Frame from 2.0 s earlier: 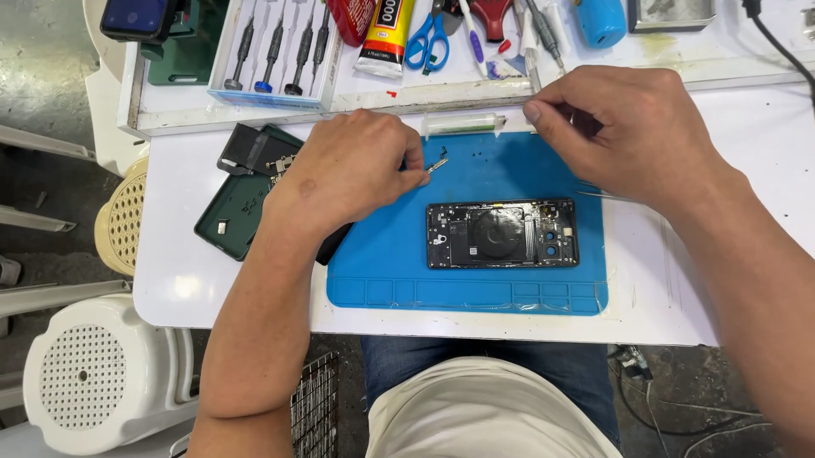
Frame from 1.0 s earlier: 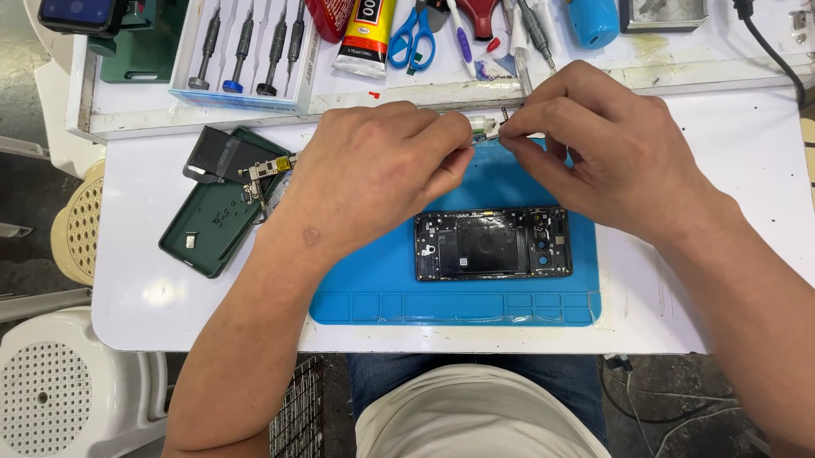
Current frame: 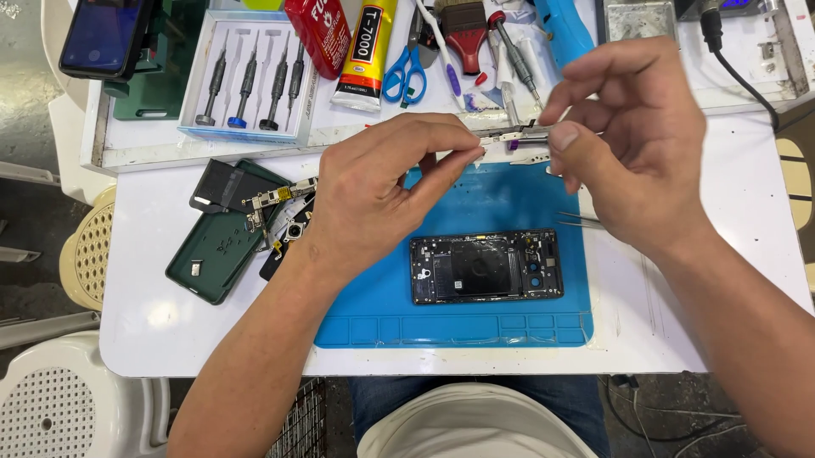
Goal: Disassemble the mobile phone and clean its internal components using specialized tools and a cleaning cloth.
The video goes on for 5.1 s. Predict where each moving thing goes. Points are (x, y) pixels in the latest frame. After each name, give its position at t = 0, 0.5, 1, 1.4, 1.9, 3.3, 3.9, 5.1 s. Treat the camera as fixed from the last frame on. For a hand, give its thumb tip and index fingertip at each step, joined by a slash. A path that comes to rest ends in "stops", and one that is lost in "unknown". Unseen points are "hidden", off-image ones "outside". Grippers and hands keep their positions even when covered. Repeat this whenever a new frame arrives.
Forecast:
thin silver flex cable strip: (512, 135) (509, 138) (501, 136) hidden hidden (496, 287) (494, 291) (513, 290)
black phone chassis: (485, 267) (485, 267) (485, 267) (485, 267) (441, 262) (468, 227) stops
white cleaning cloth: (525, 53) (525, 53) (525, 53) hidden hidden hidden (531, 53) (470, 121)
left hand: (476, 155)/(474, 147) (479, 155)/(478, 148) (477, 165)/(480, 143) (437, 129)/(449, 97) (402, 115)/(415, 109) (508, 324)/(503, 302) (514, 333)/(503, 305) (466, 87)/(469, 91)
right hand: (559, 123)/(583, 79) (522, 146)/(532, 101) (520, 139)/(534, 102) (489, 203)/(501, 168) (473, 297)/(453, 225) (563, 100)/(557, 94) (497, 69)/(518, 52) (512, 84)/(518, 98)

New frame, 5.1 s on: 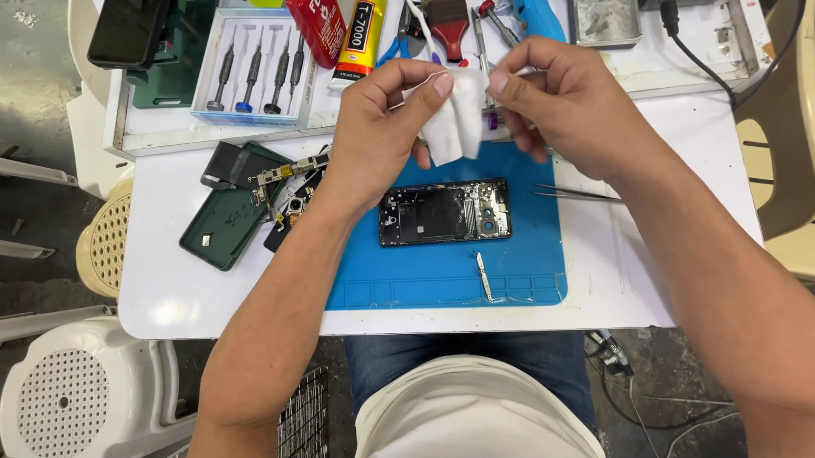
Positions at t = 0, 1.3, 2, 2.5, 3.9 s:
white cleaning cloth: (455, 114) (471, 105) (465, 94) (480, 97) (506, 98)
left hand: (445, 80)/(450, 85) (450, 87)/(458, 77) (463, 93)/(461, 56) (475, 108)/(479, 57) (490, 115)/(512, 107)
right hand: (490, 78)/(497, 91) (492, 89)/(487, 79) (499, 83)/(501, 87) (521, 75)/(469, 61) (502, 102)/(488, 96)

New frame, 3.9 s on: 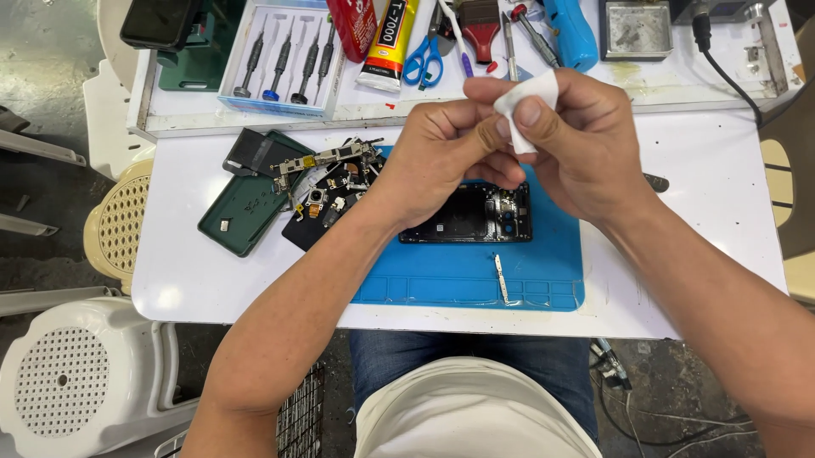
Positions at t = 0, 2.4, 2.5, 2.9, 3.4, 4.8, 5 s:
thin silver flex cable strip: (500, 277) (500, 277) (500, 277) (500, 277) (475, 278) (478, 275) (478, 273)
white cleaning cloth: (527, 107) hidden hidden (501, 266) (485, 268) (505, 269) (501, 275)
left hand: (510, 123)/(531, 116) (427, 254)/(430, 242) (430, 264)/(430, 243) (465, 298)/(443, 265) (448, 288)/(450, 296) (453, 292)/(450, 298) (444, 287)/(450, 297)

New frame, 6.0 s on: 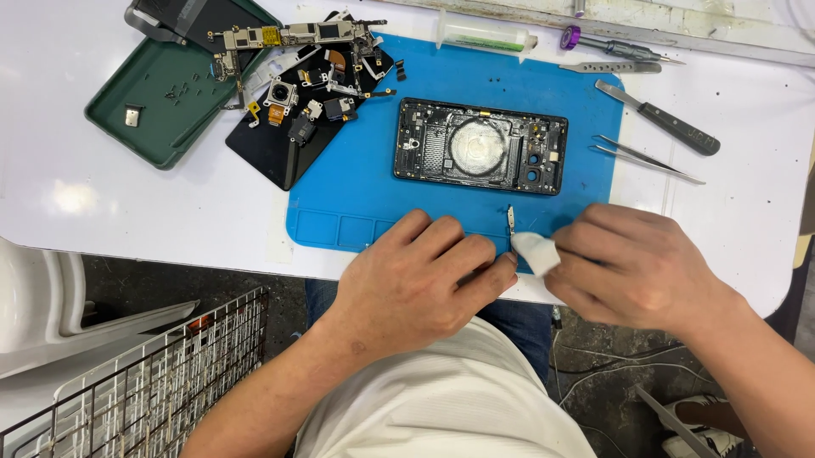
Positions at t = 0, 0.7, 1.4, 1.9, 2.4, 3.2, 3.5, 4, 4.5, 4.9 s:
thin silver flex cable strip: (511, 226) (504, 230) (505, 232) (504, 231) (510, 245) (511, 245) (512, 236) stops
white cleaning cloth: (536, 252) (531, 259) (531, 257) (531, 263) (535, 252) (542, 235) (552, 225) (530, 231) (524, 226) (536, 225)
left hand: (499, 255)/(498, 265) (520, 274)/(506, 222) (522, 285)/(501, 225) (519, 286)/(503, 223) (523, 289)/(505, 225) (523, 292)/(508, 225) (522, 283)/(502, 259) stops
right hand: (545, 266)/(580, 277) (543, 275)/(578, 279) (540, 271)/(573, 278) (544, 274)/(580, 281) (545, 258)/(571, 278) (560, 240)/(558, 255) (567, 231)/(569, 250) (545, 238)/(564, 262) (547, 227)/(547, 245) (556, 229)/(553, 244)

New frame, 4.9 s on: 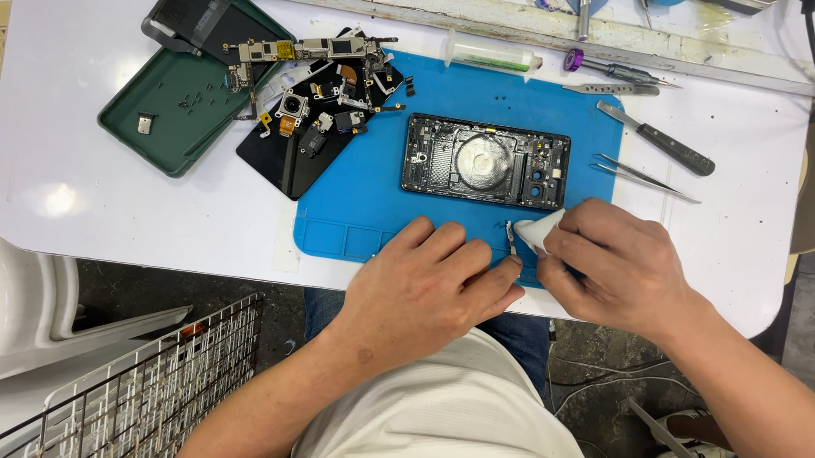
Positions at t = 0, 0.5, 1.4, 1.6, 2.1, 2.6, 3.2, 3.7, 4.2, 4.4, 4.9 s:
thin silver flex cable strip: (511, 240) (509, 240) (511, 245) (511, 244) (512, 247) (513, 247) (511, 240) (518, 248) (520, 250) (534, 256) (530, 242)
white cleaning cloth: (537, 232) (529, 226) (526, 234) (524, 230) (519, 233) (520, 230) (543, 228) (556, 252) (548, 241) (617, 233) (543, 264)
left hand: (523, 287)/(504, 265) (523, 286)/(501, 266) (522, 286)/(499, 269) (523, 285)/(497, 269) (521, 286)/(498, 269) (525, 286)/(502, 269) (527, 288)/(506, 267) (535, 281)/(498, 264) (543, 283)/(526, 192) (549, 282)/(543, 201) (546, 276)/(539, 204)
right hand: (557, 235)/(553, 250) (548, 232)/(547, 243) (551, 237)/(545, 256) (551, 235)/(539, 247) (546, 235)/(537, 251) (546, 233)/(539, 247) (559, 237)/(561, 249) (571, 259)/(577, 279) (565, 253)/(568, 270) (612, 244)/(609, 259) (560, 276)/(579, 289)

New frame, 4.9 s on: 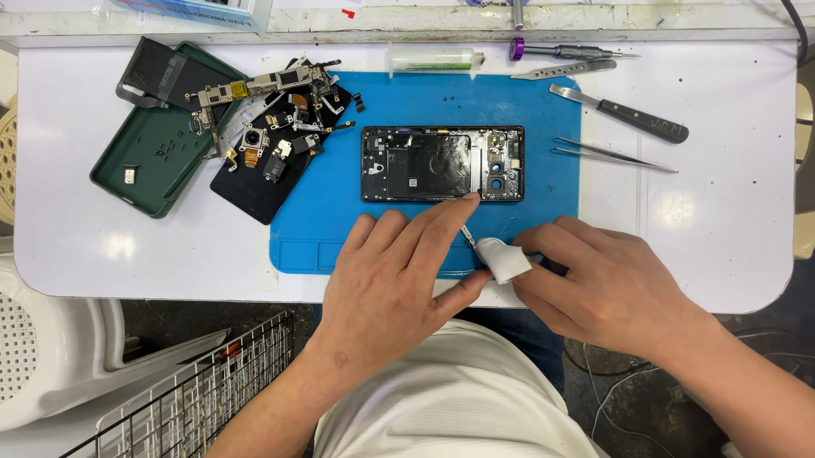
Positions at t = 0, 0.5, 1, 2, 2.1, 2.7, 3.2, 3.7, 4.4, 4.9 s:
thin silver flex cable strip: (471, 242) hidden hidden hidden hidden (467, 259) (474, 258) hidden hidden (475, 261)
white cleaning cloth: (503, 260) (484, 248) (490, 246) (491, 249) (485, 244) (506, 237) (515, 249) (483, 247) (493, 247) (515, 242)
left hand: (493, 273)/(472, 204) (493, 275)/(468, 202) (490, 276)/(467, 200) (491, 278)/(461, 193) (492, 277)/(462, 191) (494, 277)/(461, 190) (495, 278)/(470, 200) stops
right hand: (520, 270)/(541, 282) (510, 256)/(534, 266) (508, 256)/(529, 267) (509, 254)/(529, 268) (509, 250)/(528, 267) (528, 242)/(533, 254) (534, 255)/(545, 272) (505, 257)/(525, 270) (511, 254)/(527, 269) (536, 250)/(544, 263)

